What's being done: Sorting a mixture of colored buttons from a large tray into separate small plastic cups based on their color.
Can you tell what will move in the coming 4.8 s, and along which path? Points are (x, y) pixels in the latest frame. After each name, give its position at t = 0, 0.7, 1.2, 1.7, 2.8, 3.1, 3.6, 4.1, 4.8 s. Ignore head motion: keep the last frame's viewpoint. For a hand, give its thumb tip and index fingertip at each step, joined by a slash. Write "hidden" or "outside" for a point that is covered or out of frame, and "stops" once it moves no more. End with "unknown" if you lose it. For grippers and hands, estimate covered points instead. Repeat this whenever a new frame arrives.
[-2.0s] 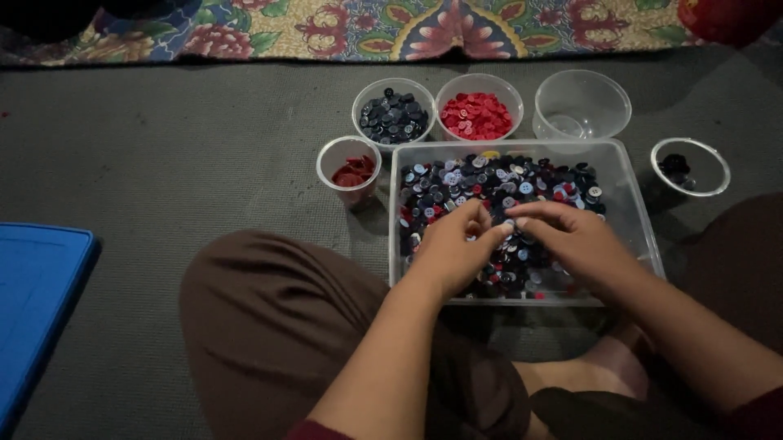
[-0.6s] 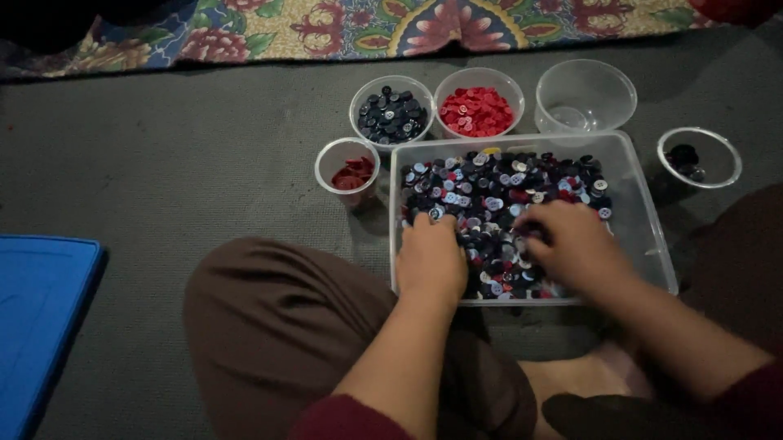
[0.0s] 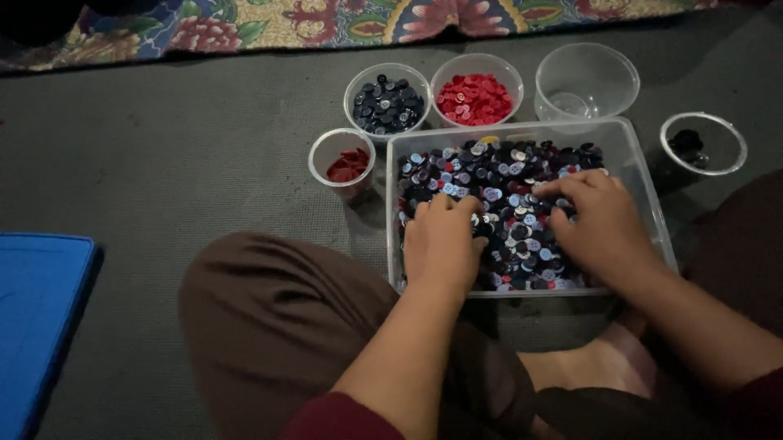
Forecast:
left hand: (474, 245)/(476, 213) (469, 215)/(466, 214) (405, 95)/(382, 89) (485, 230)/(484, 212) (477, 234)/(478, 231) (402, 124)/(405, 126) (495, 268)/(467, 232) (480, 224)/(473, 203) (511, 275)/(488, 249)
right hand: (558, 218)/(543, 197) (504, 261)/(498, 235) (539, 218)/(537, 213) (507, 243)/(505, 229) (508, 233)/(504, 235) (538, 229)/(538, 217) (525, 275)/(529, 237) (550, 220)/(551, 189) (485, 274)/(504, 273)

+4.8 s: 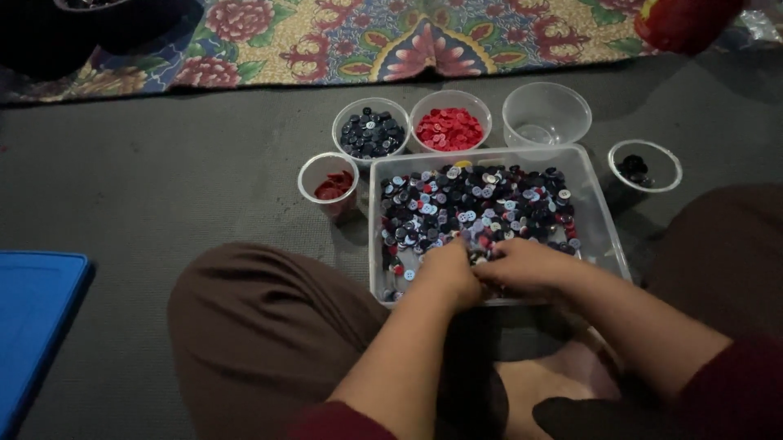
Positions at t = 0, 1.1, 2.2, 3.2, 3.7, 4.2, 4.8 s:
dark navy button: hidden (525, 232) (486, 235) hidden hidden hidden hidden
dark round button: hidden hidden hidden hidden hidden (463, 185) (506, 188)
left hand: (485, 284)/(464, 262) (453, 243)/(452, 240) (477, 250)/(468, 229) (455, 227)/(453, 228) (417, 161)/(403, 150) (456, 194)/(453, 186) (473, 205)/(475, 194)
right hand: (461, 284)/(480, 284) (536, 232)/(524, 207) (495, 248)/(484, 226) (508, 257)/(500, 251) (498, 228)/(501, 212) (471, 194)/(470, 181) (506, 193)/(506, 183)

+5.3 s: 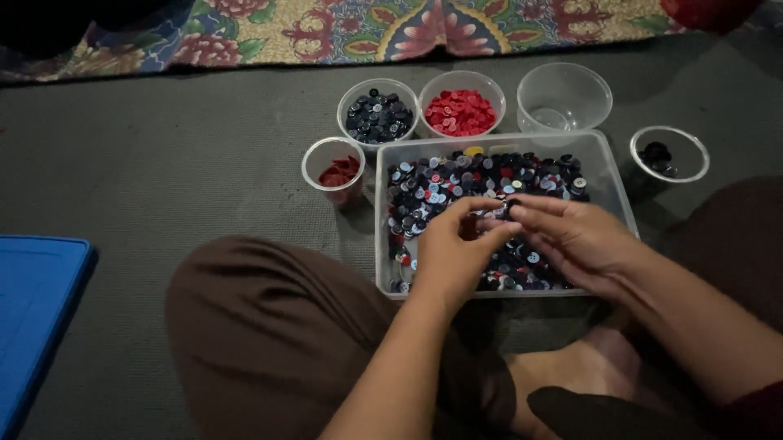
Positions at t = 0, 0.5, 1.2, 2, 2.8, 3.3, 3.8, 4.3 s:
dark round button: (513, 208) (504, 232) hidden hidden hidden hidden hidden hidden
dark round button: hidden hidden hidden (497, 165) (491, 199) (474, 216) (475, 208) hidden
left hand: (516, 230)/(504, 209) (508, 249)/(504, 231) (396, 116)/(374, 99) (480, 192)/(473, 179) (478, 207)/(476, 199) (454, 212)/(455, 207) (412, 136)/(409, 137) (423, 192)/(428, 190)
right hand: (521, 216)/(519, 201) (520, 239)/(507, 232) (524, 178)/(536, 167) (500, 176)/(505, 158) (507, 196)/(492, 193) (476, 220)/(470, 211) (480, 211)/(473, 206) (436, 121)/(437, 107)

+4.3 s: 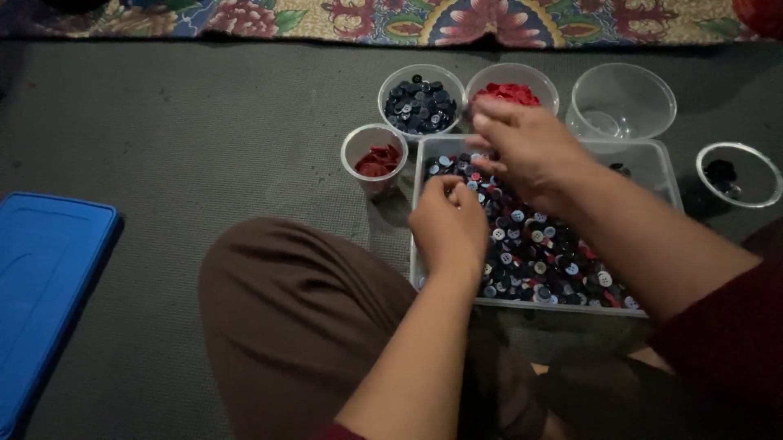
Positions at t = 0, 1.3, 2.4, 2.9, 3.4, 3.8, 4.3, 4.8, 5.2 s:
dark navy button: hidden hidden hidden hidden hidden hidden (533, 264) (550, 256) (532, 259)
left hand: (460, 192)/(464, 190) (474, 226)/(489, 163) (511, 252)/(507, 242) (490, 243)/(486, 227) (495, 284)/(489, 273) (523, 287)/(513, 277) (529, 284)/(519, 275) (524, 278)/(520, 274) (523, 273)/(504, 272)
right hand: (484, 118)/(483, 100) (530, 218)/(492, 182) (528, 263)/(522, 237) (558, 219)/(553, 209) (558, 220)/(549, 211) (561, 234)/(548, 222) (549, 271)/(533, 261) (559, 267)/(536, 253) (547, 268)/(527, 256)

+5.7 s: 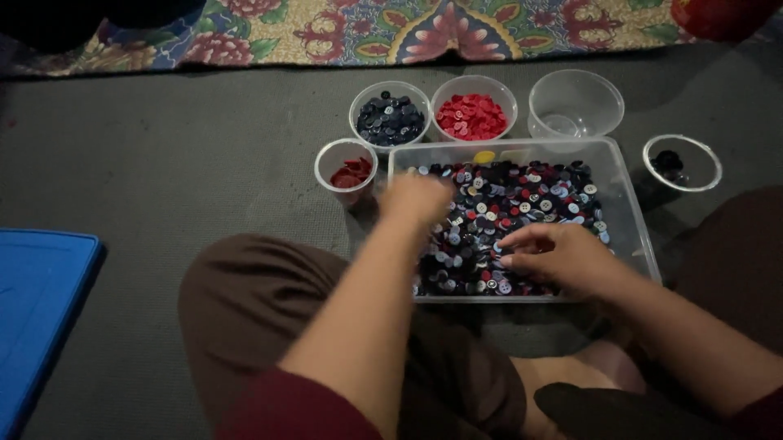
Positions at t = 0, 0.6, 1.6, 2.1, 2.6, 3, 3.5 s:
left hand: (440, 188)/(429, 198) (460, 240)/(451, 237) (519, 262)/(468, 229) (460, 237)/(439, 190) (493, 208)/(485, 191) (479, 195)/(483, 191) (510, 207)/(506, 193)
right hand: (510, 267)/(503, 248) (466, 196)/(471, 185) (499, 234)/(497, 248) (550, 222)/(543, 211) (506, 208)/(508, 185) (508, 199)/(510, 183) (518, 193)/(517, 179)

